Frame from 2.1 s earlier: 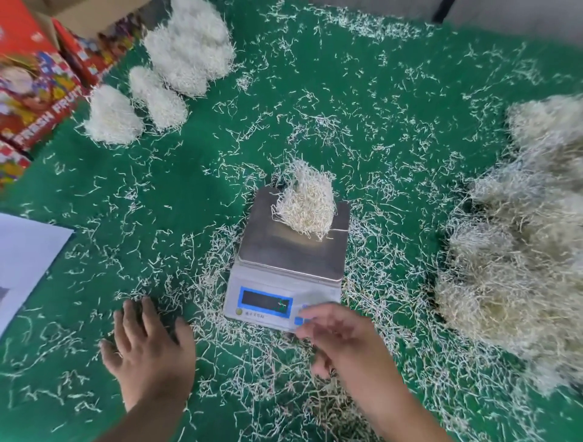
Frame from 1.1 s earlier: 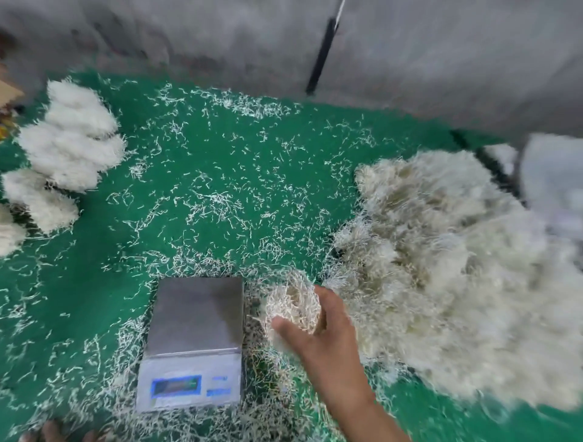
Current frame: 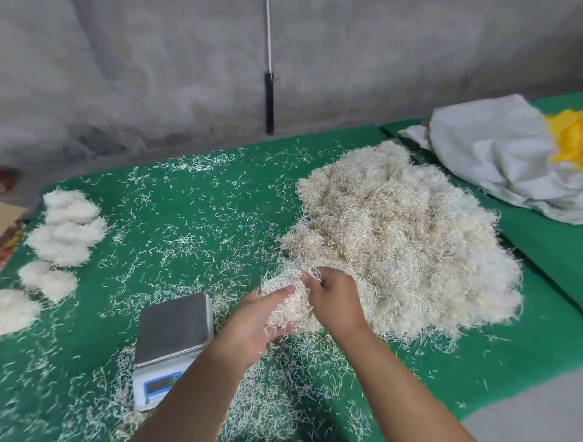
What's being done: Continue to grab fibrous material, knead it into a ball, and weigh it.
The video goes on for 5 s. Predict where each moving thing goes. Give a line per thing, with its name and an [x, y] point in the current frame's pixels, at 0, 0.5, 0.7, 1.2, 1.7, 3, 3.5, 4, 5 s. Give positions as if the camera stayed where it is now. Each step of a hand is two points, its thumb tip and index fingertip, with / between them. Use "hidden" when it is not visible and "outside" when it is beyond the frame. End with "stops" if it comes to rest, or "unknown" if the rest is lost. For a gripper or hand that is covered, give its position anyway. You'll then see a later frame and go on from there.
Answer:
white fiber ball: [288, 299] [307, 298] [261, 317] [250, 320] [289, 294] [237, 347] [202, 329] [172, 314] [172, 314]
left hand: [299, 284]/[260, 276] [297, 284]/[276, 279] [263, 305]/[228, 285] [241, 293]/[243, 298] [282, 287]/[274, 279] [174, 437]/[179, 436] unknown
right hand: [305, 277]/[319, 297] [363, 258]/[361, 270] [397, 241]/[396, 258] [344, 237]/[361, 221] [297, 267]/[274, 281] [233, 350]/[255, 340] unknown

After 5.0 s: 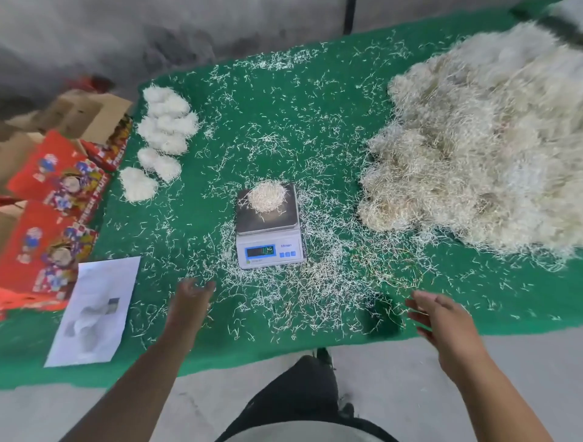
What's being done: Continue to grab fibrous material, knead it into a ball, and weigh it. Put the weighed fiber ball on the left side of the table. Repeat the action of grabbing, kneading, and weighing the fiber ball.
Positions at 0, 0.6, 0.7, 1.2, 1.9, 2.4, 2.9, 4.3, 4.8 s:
white fiber ball: [267, 197] [273, 200] [275, 203] [397, 120] [332, 91] hidden hidden hidden hidden
left hand: [215, 284]/[203, 287] [282, 205]/[283, 193] [281, 204]/[282, 200] [376, 100]/[394, 80] [321, 70]/[334, 75] unknown
right hand: [415, 295]/[409, 295] [437, 268]/[437, 273] [438, 250]/[436, 254] [391, 86]/[365, 118] [327, 91]/[313, 102] unknown

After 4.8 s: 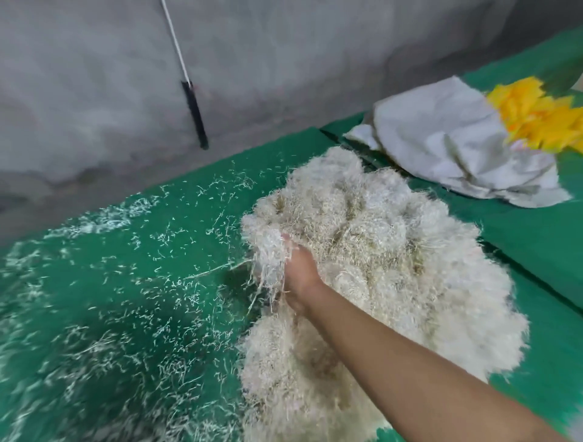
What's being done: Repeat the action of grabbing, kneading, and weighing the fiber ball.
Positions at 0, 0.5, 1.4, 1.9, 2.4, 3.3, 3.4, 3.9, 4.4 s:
white fiber ball: hidden hidden [465, 189] [353, 329] [284, 414] outside outside outside outside

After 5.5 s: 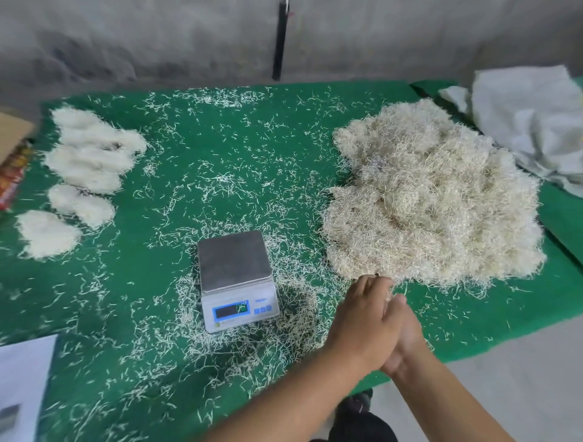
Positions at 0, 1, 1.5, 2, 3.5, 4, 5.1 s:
white fiber ball: [386, 305] [238, 253] [234, 254] [234, 254] hidden [294, 313] hidden
left hand: [400, 295]/[392, 281] [241, 268]/[217, 245] [201, 282]/[181, 256] unknown
right hand: [376, 293]/[363, 288] [359, 317]/[345, 325] [396, 365]/[386, 371] unknown

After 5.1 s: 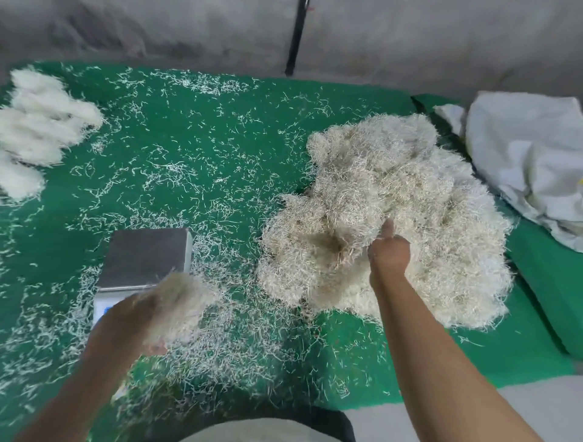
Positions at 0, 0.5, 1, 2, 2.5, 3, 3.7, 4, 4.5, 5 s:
white fiber ball: hidden [128, 235] [132, 243] [138, 257] [152, 283] [171, 319] [151, 345] [154, 330] [91, 305] [34, 283]
right hand: [390, 220]/[374, 245] [352, 290]/[360, 287] unknown

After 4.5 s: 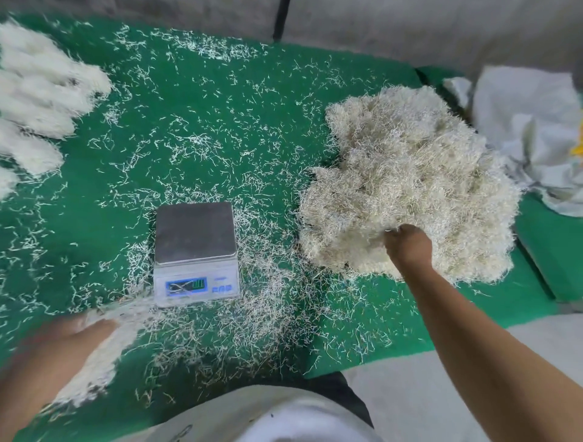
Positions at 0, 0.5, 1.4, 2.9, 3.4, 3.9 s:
white fiber ball: [187, 277] [120, 258] [211, 229] [195, 230] stops
right hand: [389, 234]/[388, 249] [372, 248]/[392, 239] [309, 303]/[329, 281] [304, 303]/[325, 284] [303, 306]/[325, 287] [308, 303]/[325, 286]

